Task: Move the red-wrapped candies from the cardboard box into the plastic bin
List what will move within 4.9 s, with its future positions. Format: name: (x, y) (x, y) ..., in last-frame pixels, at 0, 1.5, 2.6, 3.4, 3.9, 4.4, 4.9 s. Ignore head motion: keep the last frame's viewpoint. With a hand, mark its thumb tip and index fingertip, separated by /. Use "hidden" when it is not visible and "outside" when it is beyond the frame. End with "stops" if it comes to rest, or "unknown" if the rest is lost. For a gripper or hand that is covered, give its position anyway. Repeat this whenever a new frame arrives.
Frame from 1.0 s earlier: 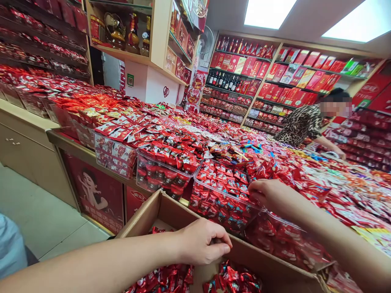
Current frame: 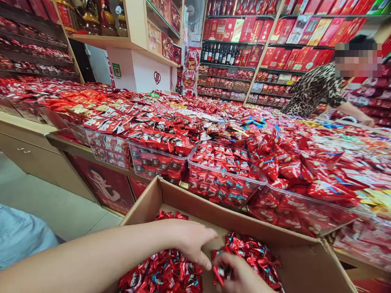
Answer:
red candy with blue patch: hidden hidden (222, 245) (226, 224) (242, 233) (240, 244) (250, 154)
red-wrapped candy: hidden (238, 239) (193, 159) hidden hidden hidden hidden
left hand: (210, 276)/(219, 235) (238, 236)/(232, 239) (229, 235)/(229, 232) (232, 229)/(233, 219) (240, 234)/(239, 227) (242, 242)/(233, 233) (236, 223)/(227, 225)

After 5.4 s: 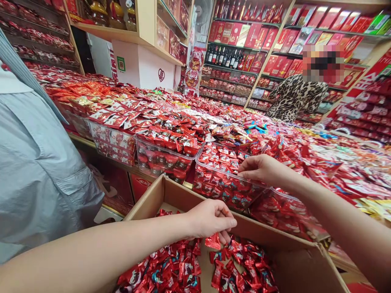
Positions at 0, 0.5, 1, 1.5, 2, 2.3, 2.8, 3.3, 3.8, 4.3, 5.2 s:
red candy with blue patch: (242, 173) (244, 172) (244, 169) (244, 183) (245, 202) (246, 222) (232, 221) (230, 220) (230, 221) (229, 219) (247, 172)
red-wrapped candy: (213, 242) (212, 242) (211, 244) (210, 243) (209, 240) (211, 250) (208, 240) (204, 239) (203, 239) (203, 237) (207, 224)
left hand: (242, 223)/(232, 222) (238, 225)/(232, 224) (235, 227)/(232, 226) (235, 226)/(233, 225) (238, 222)/(233, 220) (250, 234)/(248, 211) (242, 219)/(238, 216) (241, 219)/(237, 217) (240, 219)/(235, 216) (238, 218)/(235, 214) (231, 198)/(230, 185)
right hand: (239, 175)/(240, 176) (244, 175)/(249, 183) (243, 176)/(247, 183) (247, 172)/(250, 177) (249, 160)/(254, 166) (249, 206)/(257, 218) (258, 172)/(248, 174) (259, 176)/(256, 180) (260, 177)/(258, 182) (260, 176)/(251, 179) (251, 174)/(249, 172)

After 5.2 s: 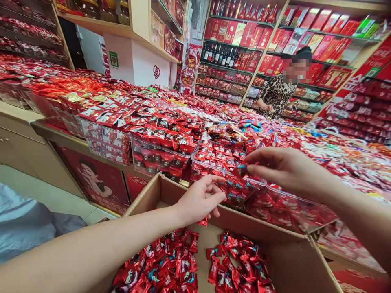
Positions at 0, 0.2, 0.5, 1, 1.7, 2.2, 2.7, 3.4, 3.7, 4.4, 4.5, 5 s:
red candy with blue patch: (243, 169) (243, 171) (244, 178) hidden hidden hidden hidden hidden hidden (225, 195) (223, 196) (221, 196)
left hand: (227, 195)/(226, 182) (226, 198)/(227, 187) (226, 197)/(227, 187) (224, 199)/(226, 190) (225, 198)/(226, 191) (226, 198)/(226, 192) (225, 197)/(226, 191) (224, 197)/(225, 191) (225, 198)/(225, 193) (232, 197)/(232, 187) (230, 195)/(230, 187) (228, 195)/(228, 189)
right hand: (246, 171)/(244, 169) (249, 168)/(249, 168) (245, 174)/(246, 177) (247, 176)/(247, 180) (250, 177)/(257, 185) (230, 180)/(240, 184) (235, 181)/(239, 180) (244, 177)/(246, 178) (240, 177)/(243, 178) (235, 195)/(230, 196) (241, 185)/(237, 183) (252, 190)/(253, 190)

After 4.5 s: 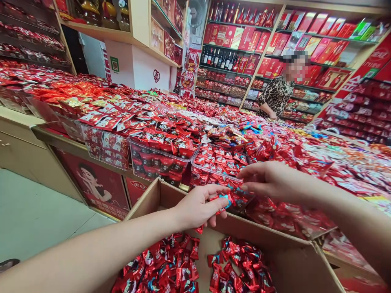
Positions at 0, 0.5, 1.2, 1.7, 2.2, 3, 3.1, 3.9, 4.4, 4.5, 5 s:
red candy with blue patch: (224, 201) (221, 201) (220, 202) (221, 202) (221, 202) (221, 203) (220, 202) (227, 196) (245, 170) (244, 171) (238, 174)
left hand: (230, 201)/(230, 191) (228, 201)/(228, 193) (227, 202)/(228, 197) (228, 203)/(228, 198) (228, 203)/(228, 199) (227, 203)/(228, 199) (227, 202)/(228, 198) (228, 202)/(230, 180) (223, 201)/(227, 182) stops
right hand: (242, 190)/(238, 188) (253, 195)/(254, 194) (255, 194)/(248, 195) (252, 183)/(254, 186) (256, 183)/(248, 191) (249, 178)/(242, 178) (248, 179)/(242, 180) (232, 197)/(232, 207) (248, 168)/(245, 170) (246, 172)/(243, 175) (239, 179)/(240, 182)

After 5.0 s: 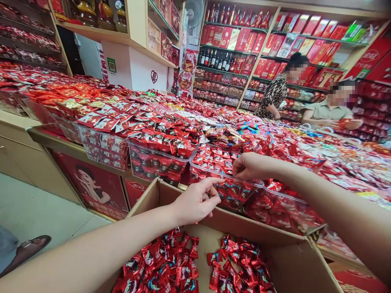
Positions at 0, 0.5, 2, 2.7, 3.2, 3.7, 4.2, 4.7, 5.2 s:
red-wrapped candy: (197, 223) (196, 222) (230, 216) (238, 169) (224, 172) (224, 173) hidden hidden hidden
red candy with blue patch: hidden hidden hidden hidden hidden hidden hidden (227, 256) (252, 268)
left hand: (221, 199)/(225, 181) (221, 194)/(224, 182) (238, 211)/(242, 213) (236, 226)/(240, 230) (231, 230)/(236, 231) (228, 236)/(233, 234) (199, 272)/(198, 260) (212, 266)/(216, 246) (232, 246)/(229, 238)
right hand: (237, 178)/(238, 181) (239, 182)/(240, 186) (237, 214)/(235, 214) (246, 166)/(240, 166) (229, 177)/(225, 178) (230, 176)/(226, 177) (241, 290)/(229, 259) (231, 259)/(233, 261) (238, 242)/(237, 242)

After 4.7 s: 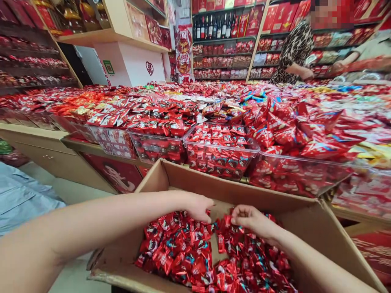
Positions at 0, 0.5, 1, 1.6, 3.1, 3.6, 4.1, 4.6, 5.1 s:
handful of red candies: hidden (220, 215) (214, 202) (224, 207) (218, 211) (221, 216) (220, 216) (222, 204) (224, 190)
red candy with blue patch: (229, 220) (246, 224) (239, 218) (233, 209) (195, 146) (194, 145) (192, 143) hidden hidden
left hand: (212, 226)/(218, 212) (228, 209)/(226, 204) (217, 180)/(230, 190) (227, 212)/(226, 189) (220, 218)/(229, 205) (222, 225)/(230, 211) (219, 227)/(230, 214) (228, 209)/(228, 178) (227, 202)/(235, 192)
right hand: (232, 222)/(235, 223) (234, 206)/(233, 206) (232, 203)/(228, 197) (235, 206)/(233, 201) (198, 151)/(199, 153) (196, 149)/(199, 151) (192, 147)/(196, 151) (192, 131)/(202, 139) (231, 181)/(229, 172)

